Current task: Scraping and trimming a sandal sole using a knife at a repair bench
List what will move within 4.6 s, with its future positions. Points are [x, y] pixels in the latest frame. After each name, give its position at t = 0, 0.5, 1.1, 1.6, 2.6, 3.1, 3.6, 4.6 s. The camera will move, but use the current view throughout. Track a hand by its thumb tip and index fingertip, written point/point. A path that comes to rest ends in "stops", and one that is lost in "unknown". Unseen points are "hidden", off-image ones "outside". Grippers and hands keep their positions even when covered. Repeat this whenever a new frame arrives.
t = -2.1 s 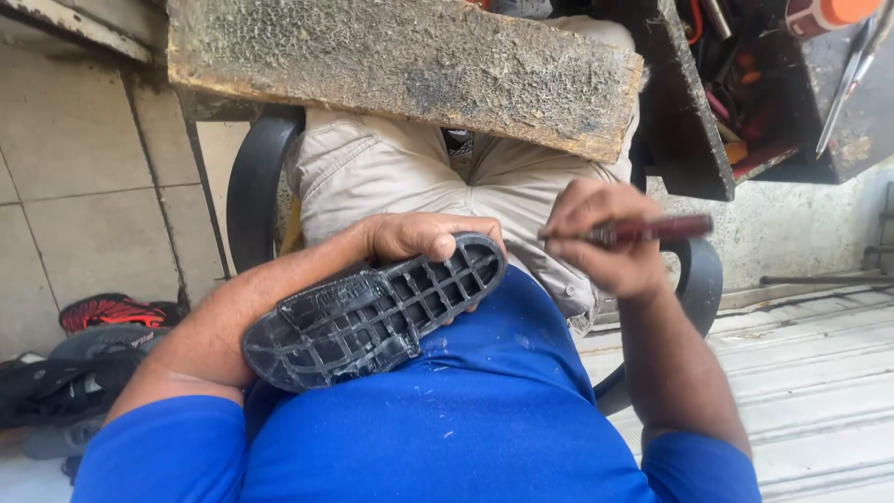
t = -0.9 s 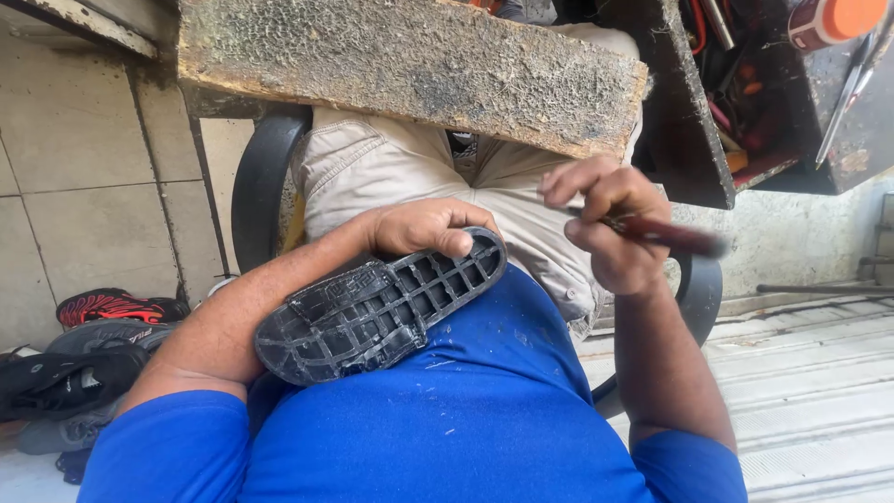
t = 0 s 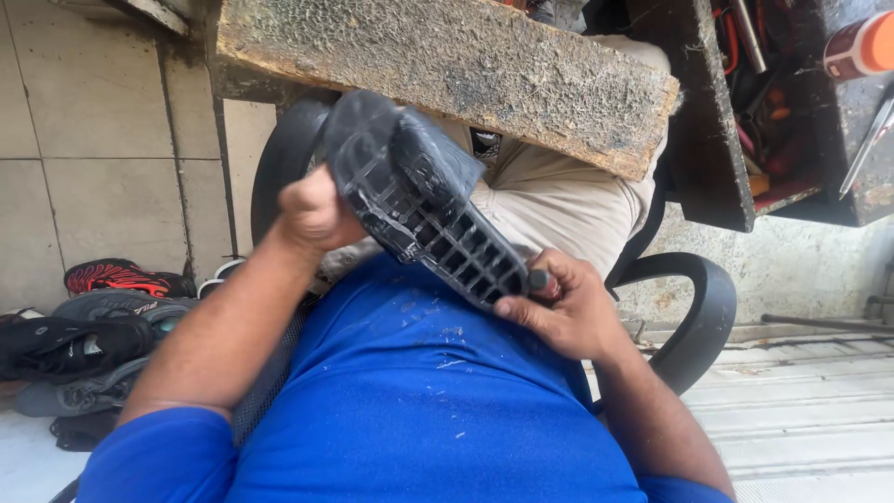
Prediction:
black slide sandal: [423, 204] [478, 177] [482, 181] [481, 182] [484, 178] [484, 182] [603, 103] [578, 109]
knife with maroon handle: [541, 284] [609, 234] [642, 239] [601, 198] [607, 212] [616, 278] [773, 300] [860, 364]
left hand: [328, 194]/[401, 124] [441, 128]/[479, 126] [481, 202]/[489, 185] [486, 210]/[487, 191] [487, 215]/[493, 195] [486, 216]/[494, 194] [612, 152]/[605, 125] [579, 169]/[634, 121]
right hand: [501, 307]/[544, 299] [580, 230]/[560, 242] [561, 236]/[579, 225] [536, 206]/[556, 194] [542, 238]/[563, 225] [546, 295]/[569, 287] [693, 285]/[722, 287] [807, 323]/[835, 332]

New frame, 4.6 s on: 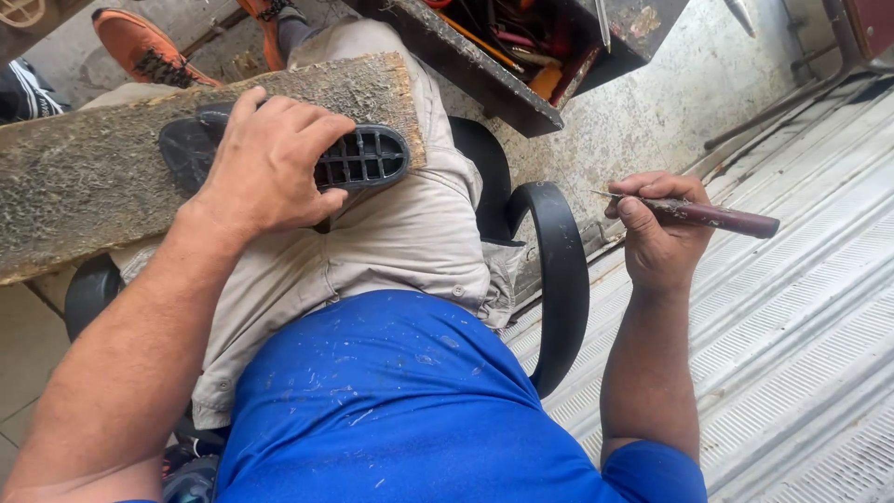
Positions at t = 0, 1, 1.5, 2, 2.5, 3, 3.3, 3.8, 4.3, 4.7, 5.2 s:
black slide sandal: [286, 151] [323, 117] [325, 115] [324, 114] [326, 116] [322, 114] [320, 112] [313, 117] [314, 120] [320, 120] [321, 120]
knife with maroon handle: [684, 212] [489, 26] [510, 35] [493, 43] [505, 61] [511, 75] [509, 76] [411, 45] [412, 96] [431, 118] [451, 106]
left hand: [340, 194]/[347, 125] [395, 157]/[376, 75] [393, 149]/[378, 77] [395, 150]/[377, 76] [395, 151]/[378, 82] [391, 146]/[374, 78] [391, 146]/[373, 75] [387, 153]/[340, 36] [387, 152]/[334, 24] [388, 158]/[341, 29] [392, 164]/[354, 41]
right hand: [623, 200]/[650, 194] [438, 63]/[452, 54] [446, 75]/[466, 66] [440, 72]/[458, 66] [447, 87]/[465, 83] [456, 104]/[472, 98] [457, 114]/[475, 109] [376, 90]/[383, 77] [367, 117]/[374, 109] [384, 140]/[395, 132] [396, 132]/[411, 121]

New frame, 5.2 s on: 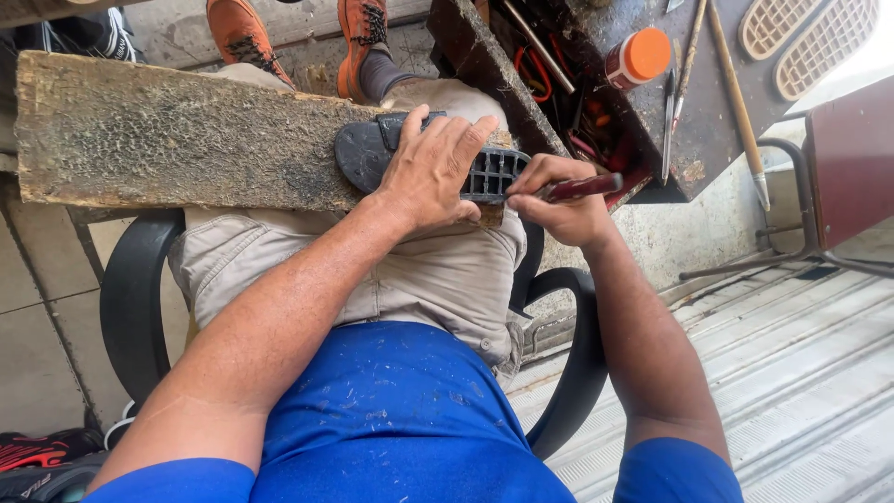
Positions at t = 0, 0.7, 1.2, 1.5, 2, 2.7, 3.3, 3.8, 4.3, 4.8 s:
black slide sandal: [436, 163] [434, 162] [434, 161] [432, 159] [405, 167] [406, 168] [404, 168] [407, 168] [402, 173] [391, 168]
knife with maroon handle: [559, 191] [577, 186] [589, 180] [564, 208] [501, 219] [457, 236] [518, 182] [480, 230] [429, 234] [385, 249]
left hand: [476, 217]/[496, 116] [477, 211]/[492, 118] [477, 219]/[496, 116] [474, 196]/[490, 114] [428, 222]/[415, 120] [431, 223]/[421, 124] [426, 225]/[418, 132] [429, 223]/[420, 129] [361, 246]/[333, 138] [366, 247]/[326, 145]
right hand: [502, 196]/[519, 192] [521, 193]/[538, 190] [528, 181]/[540, 172] [531, 193]/[540, 186] [474, 181]/[476, 179] [440, 197]/[439, 194] [488, 168]/[493, 165] [456, 196]/[461, 197] [406, 219]/[404, 218] [351, 230]/[346, 231]

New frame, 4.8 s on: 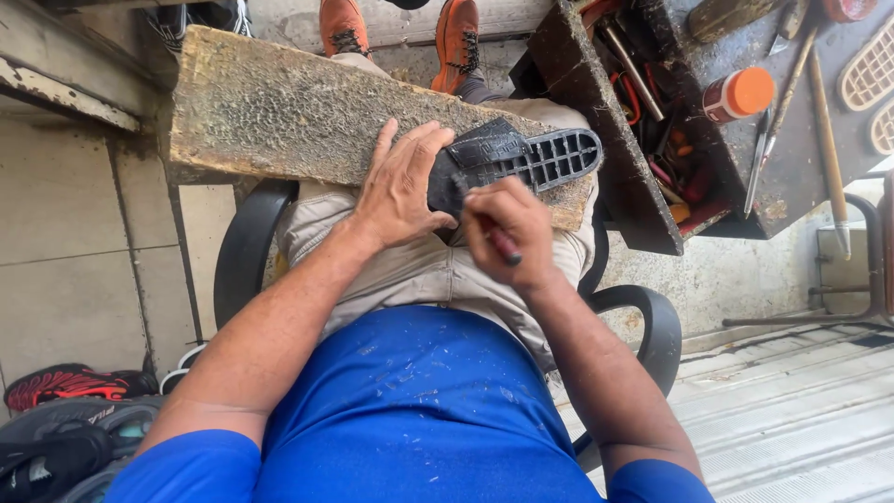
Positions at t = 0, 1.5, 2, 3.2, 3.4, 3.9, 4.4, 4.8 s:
black slide sandal: [503, 163] [470, 333] [472, 345] [466, 331] [466, 339] [470, 330] stops
knife with maroon handle: [493, 235] [595, 350] [610, 312] [566, 356] [615, 318] [614, 281] [605, 300] [574, 332]
left hand: [464, 233]/[449, 135] [490, 210]/[548, 221] [497, 200]/[552, 234] [473, 214]/[530, 227] [473, 216]/[532, 214] [466, 215]/[520, 217] stops
right hand: [463, 214]/[462, 213] [509, 324]/[535, 314] [532, 268]/[550, 274] [507, 315]/[514, 307] [536, 264]/[552, 272] [548, 243]/[569, 249] [528, 255]/[549, 261] [498, 296]/[516, 299]

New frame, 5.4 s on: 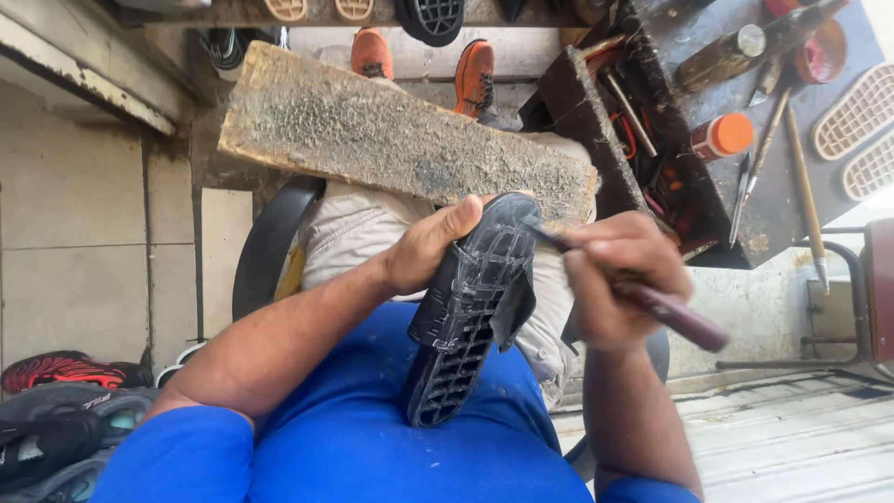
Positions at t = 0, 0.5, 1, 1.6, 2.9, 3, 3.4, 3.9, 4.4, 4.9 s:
black slide sandal: [471, 305] [463, 305] [465, 307] [467, 313] [465, 314] [472, 313] [477, 315] [447, 290] [405, 332] [404, 342]
knife with maroon handle: [629, 289] [645, 251] [637, 254] [630, 228] [678, 230] [689, 224] [673, 223] [677, 281] [644, 334] [549, 318]
left hand: [483, 206]/[531, 213] [455, 216]/[496, 225] [457, 212]/[499, 232] [465, 219]/[500, 238] [472, 221]/[506, 218] [480, 217]/[516, 216] [487, 223]/[522, 223] [406, 184]/[520, 212] [444, 253]/[475, 324] [461, 288]/[481, 307]
right hand: [557, 246]/[578, 248] [580, 231]/[600, 233] [574, 243]/[590, 239] [555, 206]/[569, 205] [609, 240]/[613, 227] [629, 238]/[628, 219] [614, 237]/[609, 228] [638, 290]/[626, 281] [623, 349]/[589, 323] [500, 321]/[509, 315]

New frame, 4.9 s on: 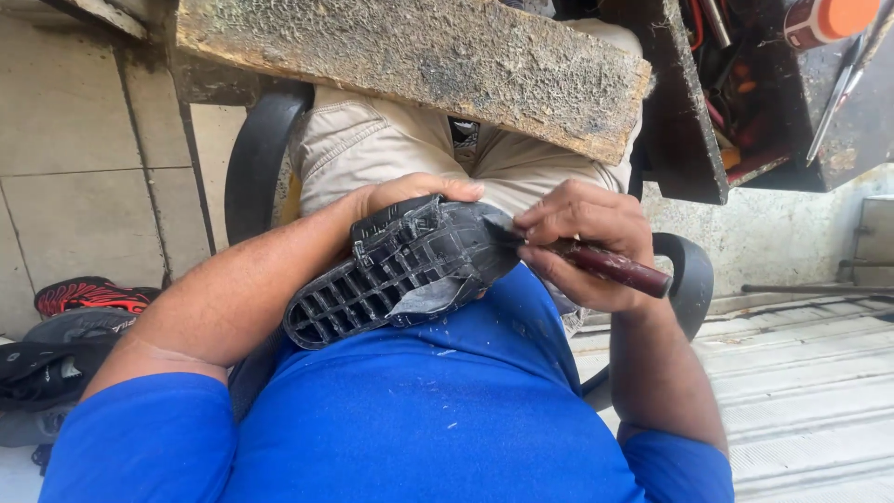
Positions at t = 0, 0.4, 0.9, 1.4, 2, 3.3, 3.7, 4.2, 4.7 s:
black slide sandal: [405, 274] [403, 278] [403, 280] [407, 276] [408, 274] [491, 246] [481, 243] [478, 243] [486, 252]
knife with maroon handle: [580, 257] [584, 260] [566, 275] [609, 280] [598, 255] [757, 189] [722, 231] [718, 212] [722, 181]
left hand: [472, 214]/[495, 236] [476, 220]/[498, 237] [482, 215]/[499, 238] [485, 202]/[487, 234] [489, 197]/[493, 230] [475, 132]/[526, 124] [457, 126]/[515, 133] [454, 119]/[519, 137] [472, 125]/[533, 143]
right hand: [518, 258]/[530, 251] [522, 268]/[533, 267] [505, 284]/[515, 283] [538, 299]/[547, 295] [521, 274]/[530, 267] [662, 171]/[693, 159] [631, 201]/[666, 193] [625, 184]/[658, 174] [628, 134]/[666, 121]

